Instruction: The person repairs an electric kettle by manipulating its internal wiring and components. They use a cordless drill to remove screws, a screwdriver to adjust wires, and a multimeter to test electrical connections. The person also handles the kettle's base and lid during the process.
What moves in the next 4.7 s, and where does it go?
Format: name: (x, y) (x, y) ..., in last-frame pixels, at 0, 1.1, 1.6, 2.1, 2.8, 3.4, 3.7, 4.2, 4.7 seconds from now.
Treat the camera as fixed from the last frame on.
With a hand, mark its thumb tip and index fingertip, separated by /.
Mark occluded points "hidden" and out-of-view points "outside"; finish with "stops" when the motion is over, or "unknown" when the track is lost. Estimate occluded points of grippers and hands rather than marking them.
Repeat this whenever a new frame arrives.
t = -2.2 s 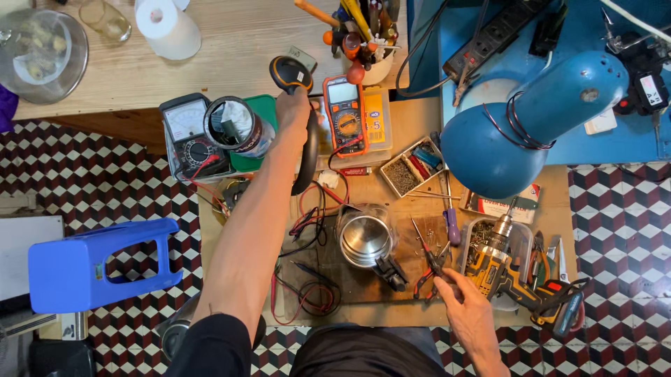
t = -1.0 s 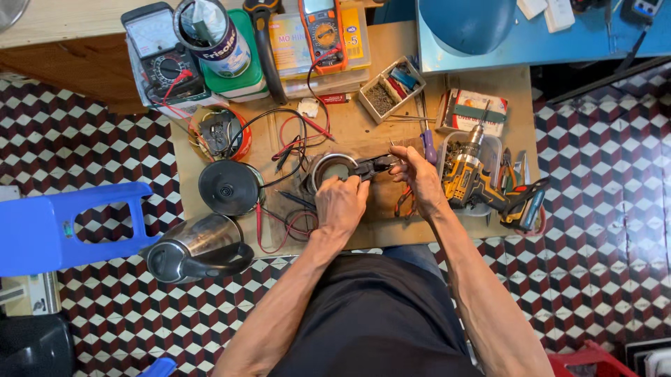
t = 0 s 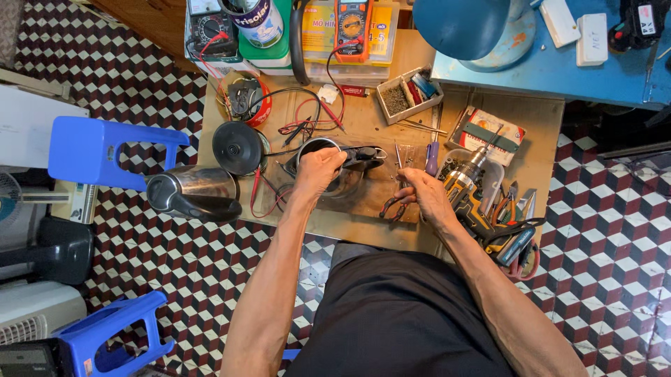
small black oval cap: hidden hidden hidden hidden (370, 154) (380, 152) (383, 187) (380, 196) (378, 196)
left hand: (344, 155)/(346, 156) (365, 150)/(351, 156) (366, 151)/(349, 157) (353, 144)/(345, 161) (349, 148)/(344, 162) (350, 148)/(347, 163) (360, 153)/(349, 164) stops
right hand: (411, 171)/(400, 173) (391, 169)/(393, 155) (393, 170)/(394, 154) (390, 165)/(390, 149) (366, 161)/(365, 146) (379, 156)/(381, 146) (382, 186)/(389, 182) (386, 192)/(389, 178) (440, 198)/(443, 188)

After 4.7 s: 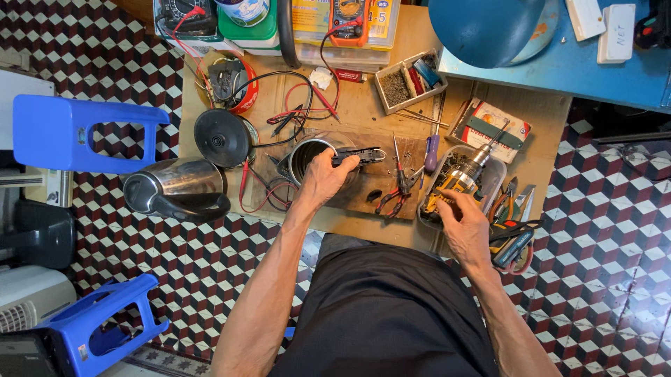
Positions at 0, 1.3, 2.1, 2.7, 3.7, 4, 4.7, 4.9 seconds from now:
open steel kettle body: (319, 163) (323, 163) (320, 165) (322, 162) (330, 158) (331, 158) (334, 156) (340, 153)
yellow cordless drill: (463, 193) (463, 196) (499, 206) (498, 217) (481, 192) (469, 163) (474, 170) (474, 173)
left hand: (354, 158)/(347, 162) (371, 158)/(346, 162) (371, 156)/(347, 162) (349, 145)/(336, 169) (350, 144)/(341, 164) (350, 144)/(338, 166) (351, 152)/(331, 164) (368, 164)/(358, 141)
right hand: (441, 203)/(444, 192) (469, 214)/(483, 192) (487, 233)/(507, 213) (471, 239)/(472, 223) (461, 212)/(463, 190) (447, 193)/(445, 146) (455, 198)/(453, 167) (457, 200)/(453, 168)

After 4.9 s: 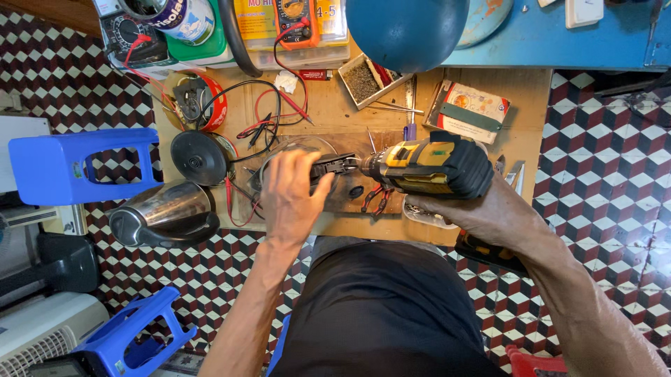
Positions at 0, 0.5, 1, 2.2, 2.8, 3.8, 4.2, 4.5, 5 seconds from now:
yellow cordless drill: (435, 175) (436, 182) (461, 186) (465, 183) (468, 180) stops
black kettle switch with white wires: (337, 165) (342, 166) (344, 164) (336, 168) (336, 170) (321, 171) (338, 166) stops
left hand: (328, 178)/(313, 157) (348, 172)/(342, 156) (351, 167)/(346, 159) (328, 182)/(323, 164) (330, 185)/(318, 153) (324, 188)/(302, 149) stops
right hand: (416, 209)/(414, 172) (412, 210)/(415, 187) (435, 214)/(444, 216) (457, 182)/(453, 177) (453, 192)/(477, 204) (326, 170)/(331, 158) (359, 155)/(360, 147) (356, 163)/(358, 157) (356, 163)/(360, 159)

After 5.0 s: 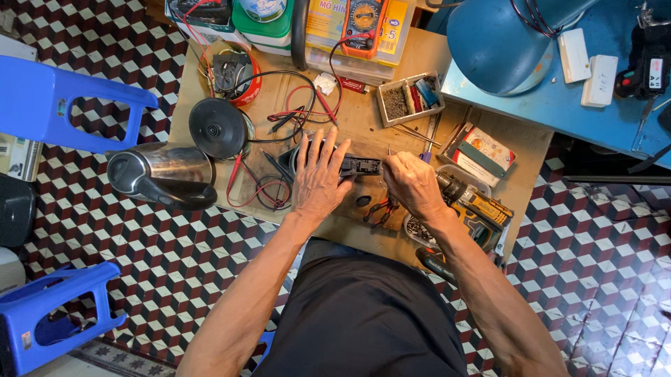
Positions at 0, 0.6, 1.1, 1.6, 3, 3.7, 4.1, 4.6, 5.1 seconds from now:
black kettle switch with white wires: (370, 165) (396, 154) (372, 149) (383, 151) (386, 151) (383, 152) (383, 145) (402, 154) (413, 195)
left hand: (349, 183)/(346, 140) (391, 155)/(378, 124) (380, 138)/(380, 139) (374, 158)/(382, 150) (382, 155)/(382, 154) (379, 156)/(376, 154) (380, 148)/(379, 142) (400, 159)/(398, 150) (413, 201)/(411, 188)
right hand: (385, 167)/(390, 164) (402, 163)/(404, 162) (391, 158)/(381, 162) (393, 156)/(389, 153) (396, 152)/(390, 150) (392, 153)/(385, 153) (378, 193)/(385, 185) (455, 286)/(450, 279) (488, 258)/(484, 258)

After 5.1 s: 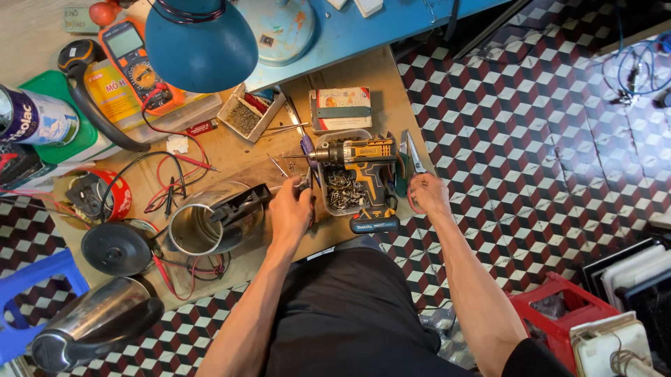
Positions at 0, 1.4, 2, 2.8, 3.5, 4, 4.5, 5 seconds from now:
black kettle switch with white wires: (302, 185) (298, 212) (295, 208) (292, 209) (296, 200) (288, 188) (283, 178) (288, 181)
left hand: (304, 191)/(297, 181) (295, 218)/(289, 206) (294, 215)/(287, 205) (298, 210)/(289, 202) (295, 206)/(295, 195) (295, 190)/(291, 181) (285, 178)/(282, 170) (288, 181)/(290, 171)
right hand: (414, 181)/(413, 182) (409, 183)/(407, 183) (423, 188)/(419, 189) (396, 180)/(396, 181) (257, 156)/(254, 153) (109, 40)/(99, 5) (74, 25)/(52, 1) outside

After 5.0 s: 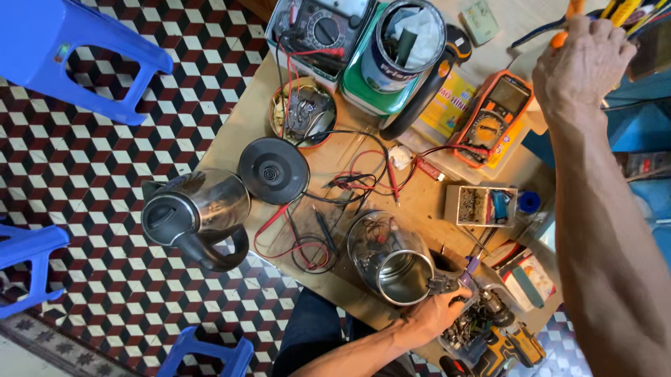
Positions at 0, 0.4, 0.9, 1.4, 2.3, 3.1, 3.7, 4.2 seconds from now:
open steel kettle body: (393, 262) (393, 262) (371, 262) stops
thin black-handled screwdriver: (432, 267) (432, 267) (432, 267) (432, 267) (435, 263) (455, 324) stops
black kettle switch with white wires: (458, 299) (453, 294) (442, 294) (430, 294) (425, 291) stops
left hand: (461, 303)/(468, 295) (450, 305)/(461, 295) (424, 302)/(436, 287) (442, 302)/(441, 288) (422, 292)/(423, 275) (424, 277)/(425, 277) stops
right hand: (559, 53)/(572, 32) (460, 245)/(462, 227) (405, 280)/(421, 259) outside (436, 289)/(445, 279) (478, 351)/(473, 334) (475, 352)/(476, 333) (472, 349)/(471, 331)

